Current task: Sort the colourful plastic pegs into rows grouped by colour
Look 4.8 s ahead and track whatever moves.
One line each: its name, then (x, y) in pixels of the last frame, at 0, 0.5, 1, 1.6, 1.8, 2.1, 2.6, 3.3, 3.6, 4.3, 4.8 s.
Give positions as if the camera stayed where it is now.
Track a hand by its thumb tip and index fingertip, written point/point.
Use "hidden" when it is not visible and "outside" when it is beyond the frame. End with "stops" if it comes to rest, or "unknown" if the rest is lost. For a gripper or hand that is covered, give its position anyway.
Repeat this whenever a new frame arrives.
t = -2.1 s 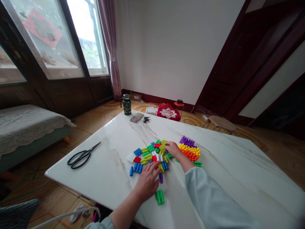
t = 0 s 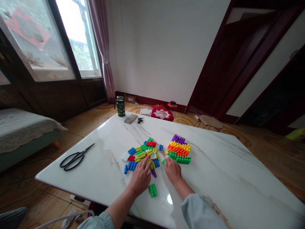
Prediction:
green double peg block: (164, 162) (172, 165) (171, 162) (171, 162) (170, 162) (164, 164) (164, 170) (164, 173) (164, 175) (164, 175) (164, 178)
left hand: (148, 174)/(153, 162) (148, 173)/(153, 162) (148, 173)/(153, 162) (148, 173)/(153, 162) (148, 173)/(154, 162) (149, 172)/(153, 162) (160, 173)/(159, 173) (164, 177)/(162, 181) (166, 179)/(162, 183) (159, 177)/(162, 180) (155, 182)/(157, 184)
right hand: (167, 160)/(166, 162) (173, 164)/(170, 163) (174, 170)/(171, 169) (171, 164)/(172, 160) (169, 161)/(170, 162) (166, 162)/(165, 166) (166, 170)/(165, 173) (168, 171)/(167, 177) (167, 172)/(166, 179) (166, 175)/(165, 181) (165, 179)/(164, 176)

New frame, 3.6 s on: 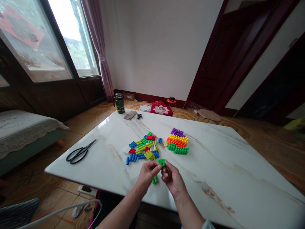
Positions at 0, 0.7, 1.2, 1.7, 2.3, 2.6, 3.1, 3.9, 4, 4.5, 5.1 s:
green double peg block: (162, 163) (162, 163) (163, 166) (165, 172) (166, 169) (164, 171) (167, 171) (166, 171) (165, 171) (172, 167) (169, 171)
left hand: (164, 166)/(161, 170) (158, 165)/(161, 167) (155, 169)/(156, 172) (158, 171)/(162, 175) (159, 173)/(160, 176) (159, 172)/(162, 175) (159, 175)/(161, 177) (162, 172)/(160, 175) (162, 174)/(161, 176) (163, 164)/(160, 168) (170, 168)/(170, 168)
right hand: (165, 160)/(165, 166) (165, 163)/(164, 169) (163, 167)/(163, 164) (164, 164)/(163, 172) (167, 168)/(167, 168) (168, 161)/(164, 171) (165, 173)/(165, 169) (165, 173)/(167, 167) (165, 171)/(166, 166) (174, 165)/(175, 163) (170, 167)/(167, 166)

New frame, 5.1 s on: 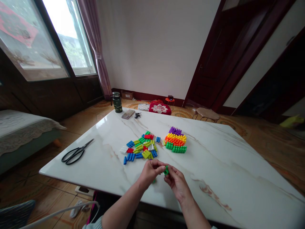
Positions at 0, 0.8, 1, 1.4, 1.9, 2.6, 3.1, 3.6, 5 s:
green double peg block: (166, 170) (170, 155) (170, 154) (169, 150) stops
green double peg block: (154, 181) (154, 181) (154, 181) (154, 181) (151, 176) (160, 155) (156, 157) (157, 156) (167, 147)
left hand: (167, 168)/(167, 167) (148, 165)/(152, 165) (148, 165)/(151, 166) (148, 164)/(152, 166) (153, 177)/(155, 168) (160, 155)/(161, 150) (158, 155)/(159, 152) (157, 153)/(158, 151) (163, 149)/(165, 145)
right hand: (168, 166)/(165, 165) (172, 161)/(171, 161) (169, 162)/(166, 159) (169, 158)/(167, 153) (168, 162)/(167, 155) (167, 163)/(166, 156) (167, 163)/(166, 157) (167, 163)/(166, 157) (174, 164)/(171, 158)

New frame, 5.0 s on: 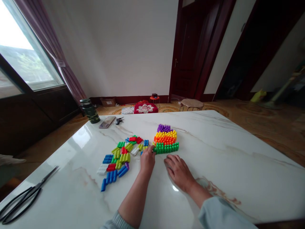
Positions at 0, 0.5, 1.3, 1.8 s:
green double peg block: (154, 150) (154, 150) (158, 157) (155, 157)
left hand: (153, 153)/(155, 147) (154, 153)/(155, 147) (156, 162)/(159, 156) (155, 161)/(157, 152)

